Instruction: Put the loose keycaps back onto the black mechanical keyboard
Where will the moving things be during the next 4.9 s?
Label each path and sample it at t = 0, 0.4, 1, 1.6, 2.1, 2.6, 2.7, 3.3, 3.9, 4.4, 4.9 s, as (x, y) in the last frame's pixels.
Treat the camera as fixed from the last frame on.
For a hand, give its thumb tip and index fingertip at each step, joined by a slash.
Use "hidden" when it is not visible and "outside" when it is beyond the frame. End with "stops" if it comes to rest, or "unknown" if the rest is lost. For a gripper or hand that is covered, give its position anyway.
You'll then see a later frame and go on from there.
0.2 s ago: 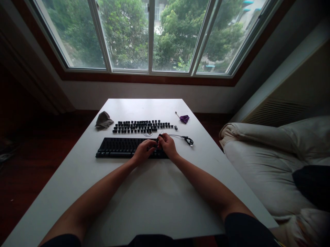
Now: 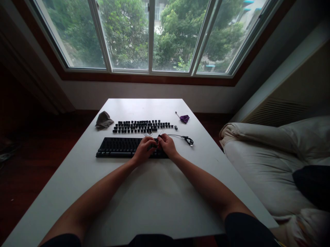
wire keycap puller: (160, 138) (162, 137) (161, 138) (161, 139) (166, 132) (165, 126) (164, 126) (165, 126) (166, 129) (165, 134) (164, 135)
black keycap: (156, 143) (153, 143) (154, 140) (154, 141) (158, 133) (160, 129) stops
left hand: (155, 148)/(157, 145) (153, 145)/(155, 142) (152, 145)/(152, 141) (152, 145)/(153, 142) (153, 146)/(155, 142) (155, 150)/(156, 149) (155, 150)/(156, 149) (156, 151)/(156, 149) (158, 156)/(156, 149) (155, 155)/(153, 148) (155, 155)/(153, 147)
right hand: (159, 138)/(160, 140) (163, 137)/(164, 137) (157, 141)/(157, 140) (155, 142)/(155, 142) (160, 134)/(161, 134) (161, 130)/(162, 130) (160, 129)/(162, 130) (160, 127)/(162, 128) (165, 129)/(162, 132) (162, 137)/(162, 138) (162, 137)/(161, 138)

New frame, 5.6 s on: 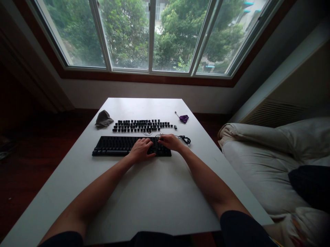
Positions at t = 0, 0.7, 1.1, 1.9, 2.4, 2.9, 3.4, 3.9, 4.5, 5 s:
wire keycap puller: (162, 138) (165, 134) (163, 137) (165, 135) (163, 137) (165, 139) (167, 138) (173, 132) (164, 135) (162, 136)
black keycap: hidden hidden hidden hidden hidden hidden hidden (167, 137) (156, 139) (156, 142)
left hand: (155, 154)/(153, 147) (155, 154)/(153, 146) (155, 154)/(153, 146) (155, 154)/(153, 146) (155, 154)/(153, 146) (155, 154)/(152, 146) (155, 154)/(153, 146) (155, 155)/(153, 147) (155, 145)/(154, 142) (156, 147)/(157, 144)
right hand: (159, 142)/(160, 142) (163, 136)/(163, 138) (160, 139)/(161, 141) (161, 139)/(162, 141) (161, 140)/(162, 141) (163, 145)/(162, 143) (164, 144)/(163, 143) (168, 136)/(168, 137) (159, 140)/(159, 139) (158, 139)/(159, 140)

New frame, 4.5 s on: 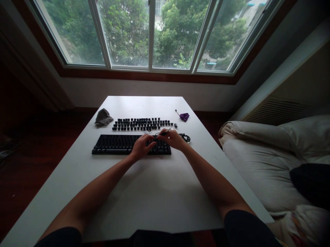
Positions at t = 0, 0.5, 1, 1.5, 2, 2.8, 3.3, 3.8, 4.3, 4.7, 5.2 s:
wire keycap puller: (164, 133) (162, 134) (161, 135) (161, 135) (160, 135) (161, 135) (165, 135) (160, 137) (160, 136) (163, 136) (170, 129)
black keycap: (156, 137) (156, 140) (156, 140) (157, 141) (157, 141) (156, 141) (152, 139) (154, 141) (154, 141) (155, 139) (161, 131)
right hand: (159, 138)/(159, 138) (158, 137)/(159, 138) (157, 137)/(160, 139) (157, 138)/(160, 140) (157, 137)/(159, 141) (158, 136)/(158, 137) (159, 133)/(160, 141) (155, 140)/(156, 142) (155, 141)/(156, 142) (156, 140)/(157, 141) (163, 132)/(164, 133)

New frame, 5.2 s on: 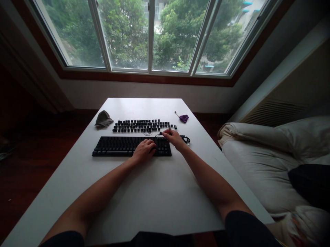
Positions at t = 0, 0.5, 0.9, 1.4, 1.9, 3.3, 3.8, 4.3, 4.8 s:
wire keycap puller: (170, 130) (169, 127) (167, 126) (167, 126) (172, 130) (166, 137) (167, 139) (170, 135) (169, 136)
left hand: (155, 150)/(157, 148) (155, 149)/(156, 148) (154, 149)/(156, 148) (155, 149)/(156, 148) (159, 156)/(155, 150) stops
right hand: (163, 133)/(163, 134) (165, 128)/(167, 129) (163, 128)/(165, 129) (164, 128)/(165, 129) (168, 130)/(168, 132) (164, 142)/(165, 143) (164, 144)/(164, 144) (166, 140)/(165, 141) (165, 140)/(166, 141)

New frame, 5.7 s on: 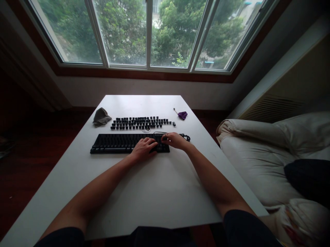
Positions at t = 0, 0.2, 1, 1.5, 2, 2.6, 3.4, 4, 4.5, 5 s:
wire keycap puller: (166, 137) (165, 137) (168, 136) (169, 131) (161, 137) (162, 137) (162, 136) (161, 137) (161, 137) (166, 133)
black keycap: hidden hidden hidden (164, 135) (155, 141) (155, 141) (155, 140) (155, 140) (155, 141) (152, 141)
left hand: (156, 152)/(158, 144) (156, 152)/(158, 144) (156, 152)/(159, 144) (156, 151)/(157, 144) (155, 145)/(154, 144) (155, 145)/(155, 143) (154, 146)/(156, 142) (154, 146)/(157, 143) (155, 147)/(157, 143) (152, 143)/(151, 140)
right hand: (164, 142)/(162, 142) (164, 142)/(162, 142) (164, 141)/(164, 141) (164, 136)/(164, 135) (155, 142)/(155, 141) (156, 141)/(157, 141) (156, 140)/(157, 139) (156, 141)/(157, 141) (156, 141)/(157, 141) (162, 138)/(161, 137)

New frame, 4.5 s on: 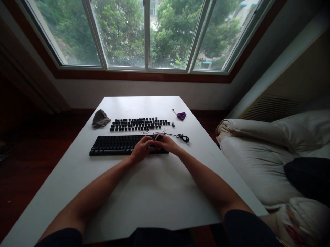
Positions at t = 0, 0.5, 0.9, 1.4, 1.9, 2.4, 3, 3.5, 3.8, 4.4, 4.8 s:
wire keycap puller: (159, 138) (164, 134) (162, 135) (162, 139) (169, 130) (169, 124) (167, 125) (168, 126) (169, 127) (169, 133) (168, 134)
black keycap: (154, 142) (151, 142) (152, 142) (152, 142) (160, 132) (165, 126) (162, 127) stops
left hand: (154, 148)/(155, 144) (151, 144)/(150, 141) (151, 144)/(152, 141) (152, 145)/(152, 143) (153, 146)/(155, 141) (152, 146)/(154, 143) (152, 146)/(154, 143) (152, 146)/(154, 143) (148, 143)/(150, 140) (103, 132)/(104, 133) (97, 137)/(97, 138)
right hand: (155, 142)/(156, 142) (161, 139)/(159, 137) (158, 141)/(156, 140) (153, 143)/(154, 143) (162, 132)/(162, 132) (166, 127)/(167, 128) (163, 126)/(165, 126) (165, 126)/(165, 126) (165, 128)/(164, 128) (165, 131)/(165, 132) (165, 132)/(164, 133)

